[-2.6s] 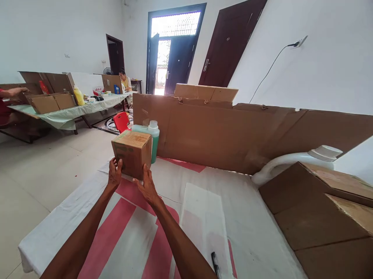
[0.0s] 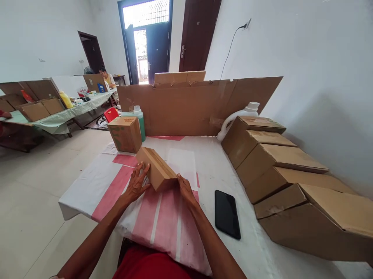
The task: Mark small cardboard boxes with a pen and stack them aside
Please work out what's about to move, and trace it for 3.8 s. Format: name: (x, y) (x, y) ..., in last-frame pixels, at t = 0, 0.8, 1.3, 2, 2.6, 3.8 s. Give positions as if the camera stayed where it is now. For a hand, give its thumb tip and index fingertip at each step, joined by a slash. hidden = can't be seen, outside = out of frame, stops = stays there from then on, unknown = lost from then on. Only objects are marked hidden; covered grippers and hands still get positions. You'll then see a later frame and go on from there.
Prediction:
narrow cardboard box with white label: (157, 170) (165, 216) (164, 227) (166, 234) stops
black and clear pen: hidden (194, 207) (189, 188) (207, 193) (214, 195) (197, 203)
black smartphone: (227, 214) (227, 214) (227, 214) (227, 214) (227, 214) (217, 206)
left hand: (150, 181)/(149, 165) (160, 172)/(161, 186) (164, 189)/(164, 176) (172, 204)/(167, 179) (173, 206)/(168, 179) (170, 203)/(164, 179)
right hand: (178, 173)/(170, 178) (187, 180)/(190, 194) (185, 191)/(181, 205) (201, 189)/(200, 196) (188, 190)/(187, 194) (215, 205)/(227, 211)

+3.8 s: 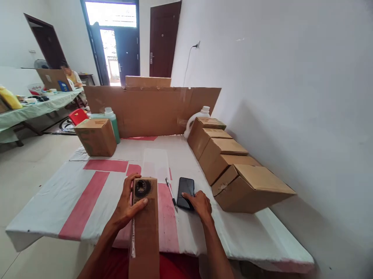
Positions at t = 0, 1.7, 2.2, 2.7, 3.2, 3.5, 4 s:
narrow cardboard box with white label: (145, 226) hidden hidden (140, 225) (141, 219) (137, 215) (126, 218)
black smartphone: (186, 193) (142, 211) (145, 204) (170, 195) (191, 193) stops
right hand: (185, 193)/(194, 196) (150, 194)/(130, 203) (155, 190)/(135, 193) (183, 182)/(164, 183) (194, 188)/(194, 193) (195, 192)/(195, 191) (141, 229)/(137, 200)

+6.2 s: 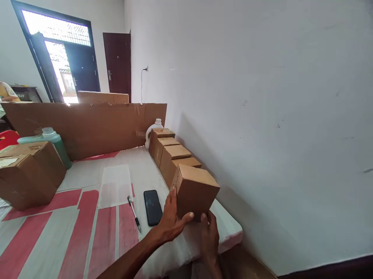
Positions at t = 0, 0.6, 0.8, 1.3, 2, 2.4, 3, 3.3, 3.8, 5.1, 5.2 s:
cardboard box with torn corner hole: (194, 192) (70, 208) (70, 207) (73, 217) (73, 213) (84, 227) (84, 223) (83, 224) (85, 227) (86, 236) (85, 235)
black and clear pen: (134, 214) (134, 214) (134, 214) (134, 214) (134, 214) (132, 211) (130, 206) (143, 190) (120, 193) (124, 215) (124, 215)
left hand: (191, 212)/(177, 185) (54, 231)/(41, 218) (28, 231)/(44, 214) (16, 226)/(45, 203) (68, 190)/(70, 186) (89, 197)/(85, 196) (88, 190)/(84, 194) (75, 193)/(84, 193) (79, 198)/(87, 195) (76, 218)/(82, 210) (76, 218)/(82, 210)
right hand: (204, 209)/(202, 204) (97, 231)/(96, 211) (92, 235)/(88, 213) (105, 199)/(101, 190) (89, 227)/(99, 218) (102, 201)/(101, 199) (131, 214)/(136, 215) (134, 193)/(135, 201) (102, 196)/(101, 196) (149, 210)/(159, 204) (148, 209)/(159, 203)

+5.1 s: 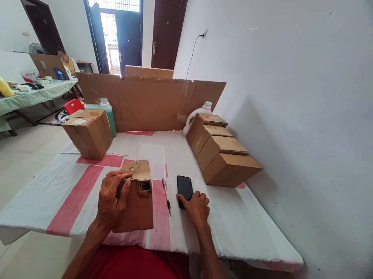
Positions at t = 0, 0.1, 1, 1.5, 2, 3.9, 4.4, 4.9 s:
cardboard box with torn corner hole: (135, 198) (134, 197) (128, 170) (129, 168) (128, 192) (72, 173) (74, 157) (72, 156)
black smartphone: (185, 191) (184, 190) (140, 219) (136, 217) (149, 210) (187, 190) stops
left hand: (127, 180)/(131, 175) (127, 180)/(132, 175) (127, 179)/(134, 175) (126, 179)/(134, 175) (127, 172)/(132, 170) (56, 165)/(51, 158) (48, 144)/(53, 143) (122, 180)/(103, 159)
right hand: (181, 195)/(193, 194) (180, 193)/(192, 192) (158, 197)/(127, 209) (153, 199)/(126, 204) (165, 193)/(137, 200) (89, 167)/(87, 174) (72, 160)/(79, 157) (242, 182)/(248, 177)

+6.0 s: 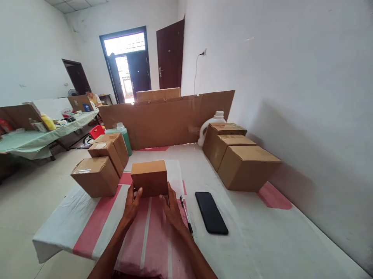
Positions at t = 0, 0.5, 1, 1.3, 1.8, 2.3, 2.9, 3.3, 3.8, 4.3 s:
flat cardboard box with black circle and printed text: (150, 178) (157, 183) (157, 180) (160, 186) (151, 223) (152, 226) (157, 233) (157, 233) (157, 231) (161, 217)
black and clear pen: (186, 216) (186, 216) (186, 216) (186, 216) (186, 216) (186, 219) (166, 205) (168, 209) (190, 193) (185, 212)
left hand: (142, 187)/(139, 179) (151, 216)/(148, 195) (158, 195)/(149, 167) (151, 189)/(144, 165) (144, 199)/(138, 184) (139, 214)/(130, 196) (150, 222)/(137, 193) (148, 223)/(136, 195) (144, 219)/(134, 196) (148, 208)/(139, 190)
right hand: (164, 195)/(166, 184) (169, 187)/(167, 185) (184, 184)/(175, 181) (170, 188)/(176, 178) (167, 193)/(168, 203) (188, 220)/(192, 225) (162, 204)/(162, 204) (164, 209)/(163, 213) (190, 194)/(193, 200) (203, 211)/(215, 211)

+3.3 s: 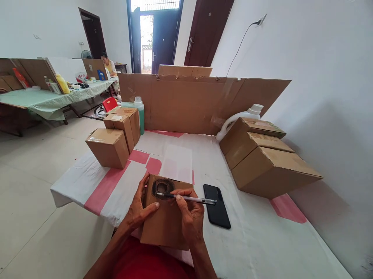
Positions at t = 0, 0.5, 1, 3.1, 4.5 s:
flat cardboard box with black circle and printed text: (166, 213) (164, 210) (168, 198) (185, 191) (158, 191)
black and clear pen: (186, 198) (205, 185) (196, 201) stops
black smartphone: (217, 206) (217, 206) (216, 202) (166, 204) (224, 209)
left hand: (158, 203)/(148, 174) (154, 198)/(145, 174) (159, 189)/(150, 170) (155, 196)/(151, 175) (138, 183)/(139, 179)
right hand: (178, 194)/(176, 197) (202, 185)/(204, 190) (210, 202)/(222, 204) (176, 198)/(163, 193) (232, 205)/(229, 209)

